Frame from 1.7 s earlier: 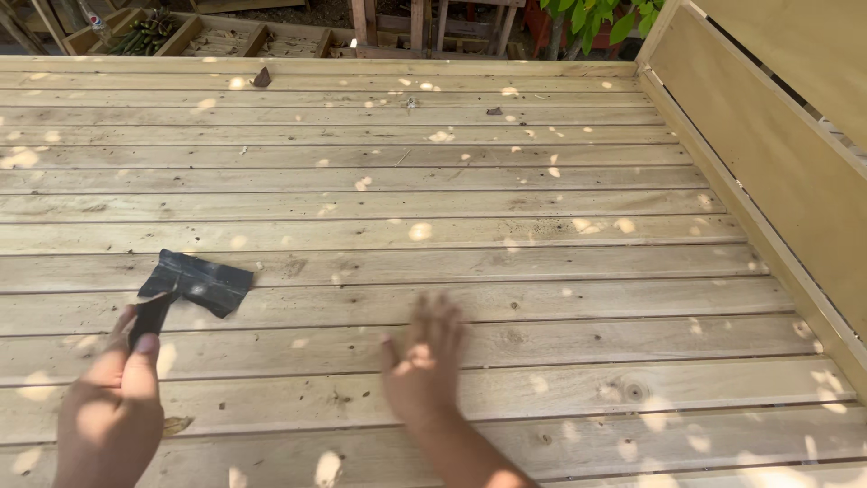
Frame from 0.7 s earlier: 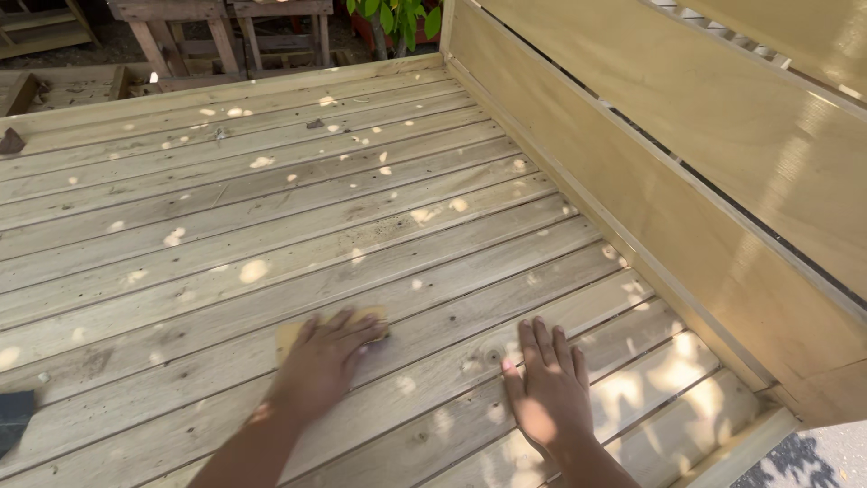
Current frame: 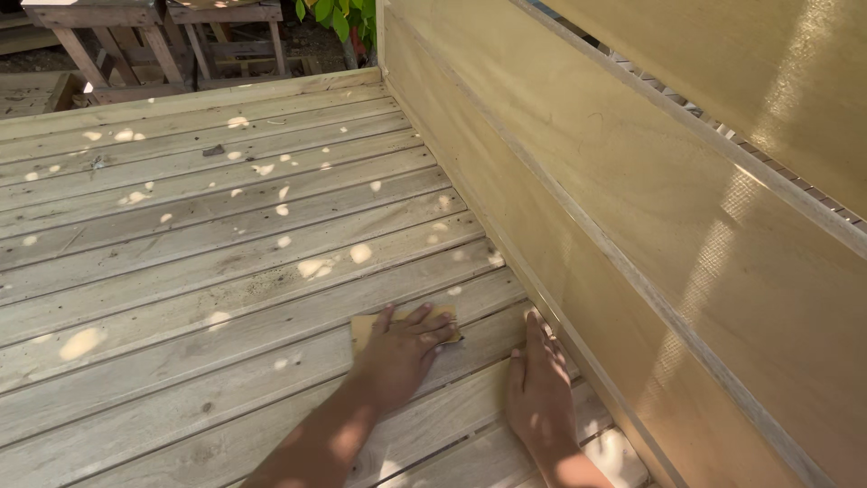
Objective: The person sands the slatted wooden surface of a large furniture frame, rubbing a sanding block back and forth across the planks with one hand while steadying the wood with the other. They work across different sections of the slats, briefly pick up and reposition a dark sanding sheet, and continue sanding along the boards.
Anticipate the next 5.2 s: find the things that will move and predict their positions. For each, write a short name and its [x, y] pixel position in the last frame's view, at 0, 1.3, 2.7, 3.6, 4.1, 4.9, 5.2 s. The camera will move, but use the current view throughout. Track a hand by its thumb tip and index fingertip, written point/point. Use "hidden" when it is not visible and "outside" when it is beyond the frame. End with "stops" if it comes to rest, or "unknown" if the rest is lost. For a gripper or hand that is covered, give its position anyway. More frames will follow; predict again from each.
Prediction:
folded sandpaper, tan back and black face: [404, 332] [307, 358] [188, 388] [364, 300] [123, 393] [328, 325] outside
left hand: [434, 352]/[451, 333] [338, 384]/[356, 361] [228, 391]/[246, 358] [389, 314]/[400, 294] [175, 394]/[186, 357] [363, 337]/[375, 313] [61, 446]/[71, 399]
right hand: [521, 353]/[535, 315] [395, 371]/[408, 330] [394, 363]/[421, 321] [390, 370]/[421, 328] [389, 380]/[416, 331] [492, 358]/[517, 314] [421, 369]/[449, 325]

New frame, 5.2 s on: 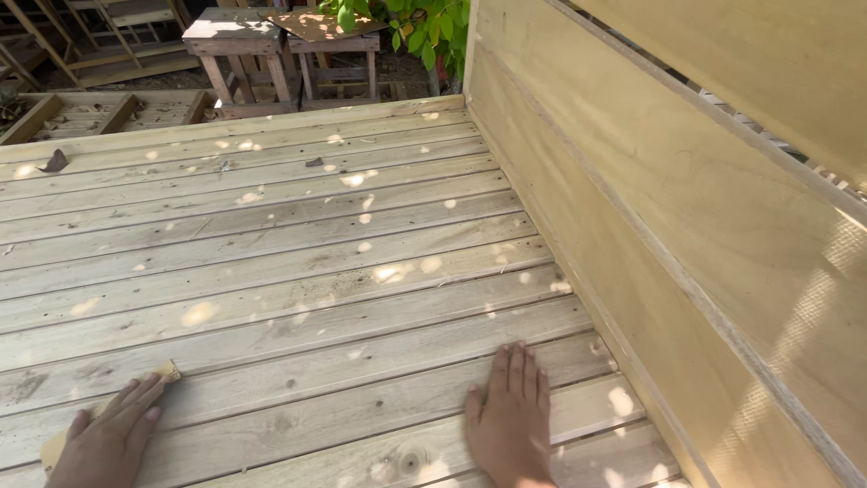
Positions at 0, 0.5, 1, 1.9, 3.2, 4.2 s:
folded sandpaper, tan back and black face: [111, 413] [422, 346] [226, 421] [252, 481] [268, 459] [303, 407]
left hand: [169, 400]/[181, 362] [454, 357]/[466, 342] [265, 437]/[286, 403] [302, 464]/[313, 422] [312, 452]/[320, 414] [334, 414]/[344, 379]
right hand: [478, 386]/[510, 347] [472, 386]/[491, 347] [460, 381]/[486, 343] [378, 409]/[418, 364] stops

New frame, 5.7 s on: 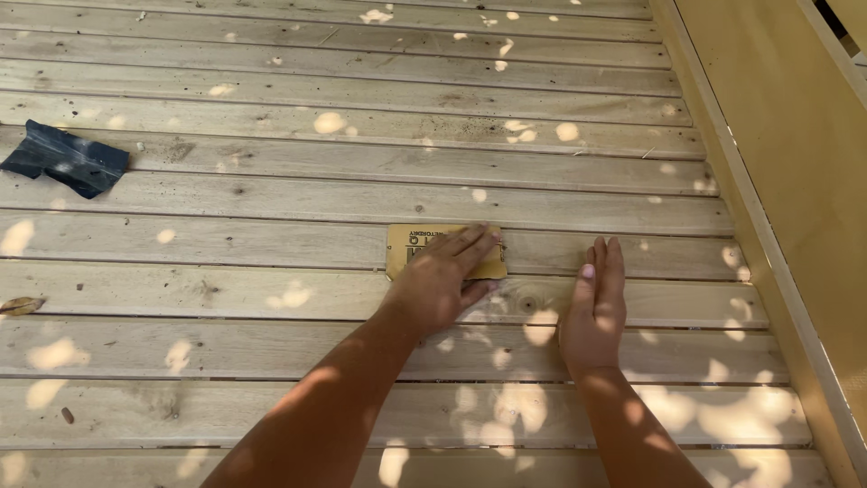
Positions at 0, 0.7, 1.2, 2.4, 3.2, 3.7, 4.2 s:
folded sandpaper, tan back and black face: [446, 252] [390, 271] [373, 247] [414, 251] [505, 254] [382, 291] [381, 294]
left hand: [498, 282]/[505, 231] [432, 297]/[447, 274] [399, 287]/[423, 272] [437, 289]/[462, 279] [536, 292]/[560, 285] [400, 338]/[433, 329] [409, 341]/[443, 330]
right hand: [587, 264]/[612, 233] [563, 294]/[586, 243] [543, 304]/[577, 269] [531, 329]/[586, 313] [516, 365]/[581, 365] [516, 359]/[581, 360] [516, 359]/[580, 357]

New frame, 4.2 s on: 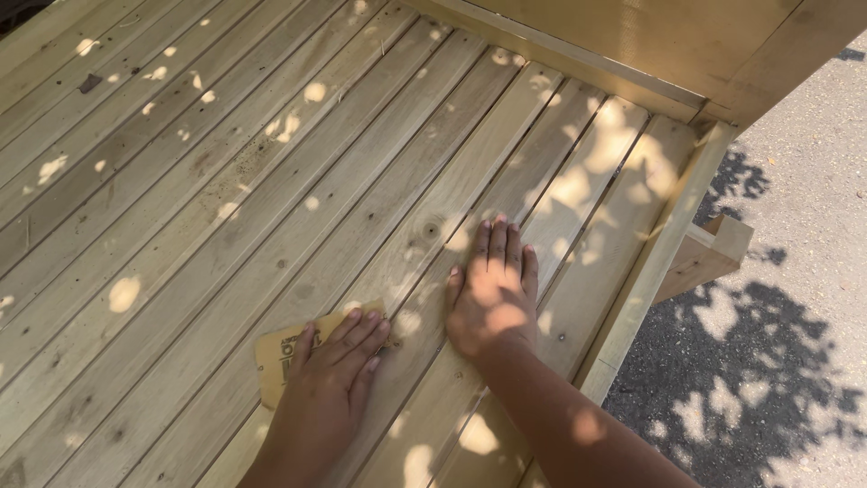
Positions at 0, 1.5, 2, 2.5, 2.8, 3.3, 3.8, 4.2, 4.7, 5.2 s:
folded sandpaper, tan back and black face: [321, 351] [355, 295] [374, 256] [384, 244] [380, 277] [392, 252] [381, 260] [380, 246] [372, 280] [373, 295]
left hand: [380, 353]/[392, 317] [415, 278]/[421, 247] [425, 261]/[431, 234] [432, 246]/[434, 222] [429, 270]/[434, 242] [439, 258]/[440, 229] [430, 263]/[433, 238] [431, 243]/[433, 223] [428, 265]/[430, 240] [423, 291]/[428, 266]

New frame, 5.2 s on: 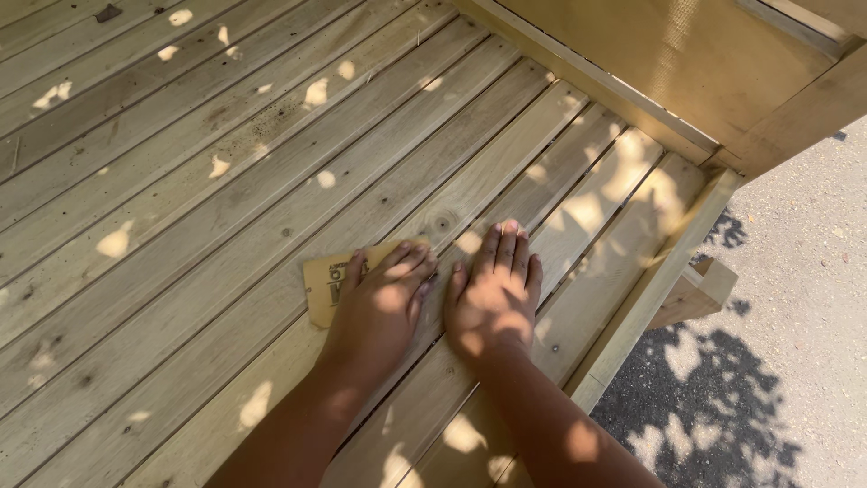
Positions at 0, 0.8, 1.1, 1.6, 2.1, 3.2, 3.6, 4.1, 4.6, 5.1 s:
folded sandpaper, tan back and black face: [367, 282] [429, 213] [237, 400] [346, 301] [399, 249] [314, 321] [337, 282] [231, 382] [288, 429] [426, 246]
left hand: [418, 286]/[426, 263] [473, 222]/[485, 208] [294, 414]/[309, 382] [394, 308]/[406, 284] [446, 255]/[455, 235] [373, 324]/[384, 292] [388, 276]/[398, 245] [291, 363]/[302, 325] [358, 419]/[371, 382] [482, 245]/[486, 226]
right hand: [463, 267]/[501, 225] [464, 268]/[495, 226] [468, 257]/[495, 218] [461, 283]/[480, 242] [458, 288]/[481, 241] [449, 273]/[481, 231] [455, 267]/[486, 226] [458, 262]/[489, 221] [466, 272]/[481, 224] [502, 284]/[505, 241]

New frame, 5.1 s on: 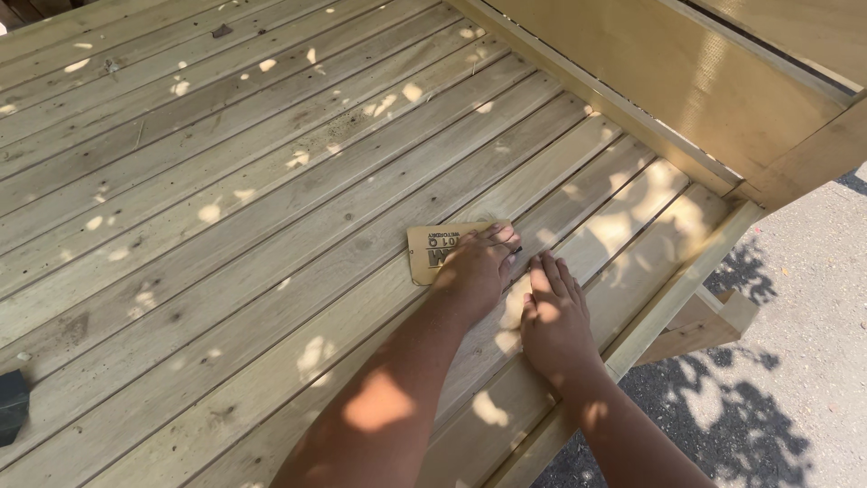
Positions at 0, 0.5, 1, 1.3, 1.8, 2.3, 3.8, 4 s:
folded sandpaper, tan back and black face: [462, 252] [379, 344] [374, 348] [364, 360] [312, 406] [390, 365] [366, 332] [423, 289]
left hand: [515, 256]/[519, 240] [431, 361]/[445, 335] [425, 366]/[438, 339] [417, 369]/[430, 345] [375, 408]/[388, 383] [357, 305]/[385, 320] [310, 293]/[313, 270] [253, 313]/[247, 276]
right hand: [529, 295]/[536, 256] [518, 301]/[525, 259] [514, 304]/[527, 261] [498, 310]/[512, 272] [459, 331]/[484, 288] [415, 388]/[409, 342] [376, 344]/[368, 297] [431, 316]/[434, 273]

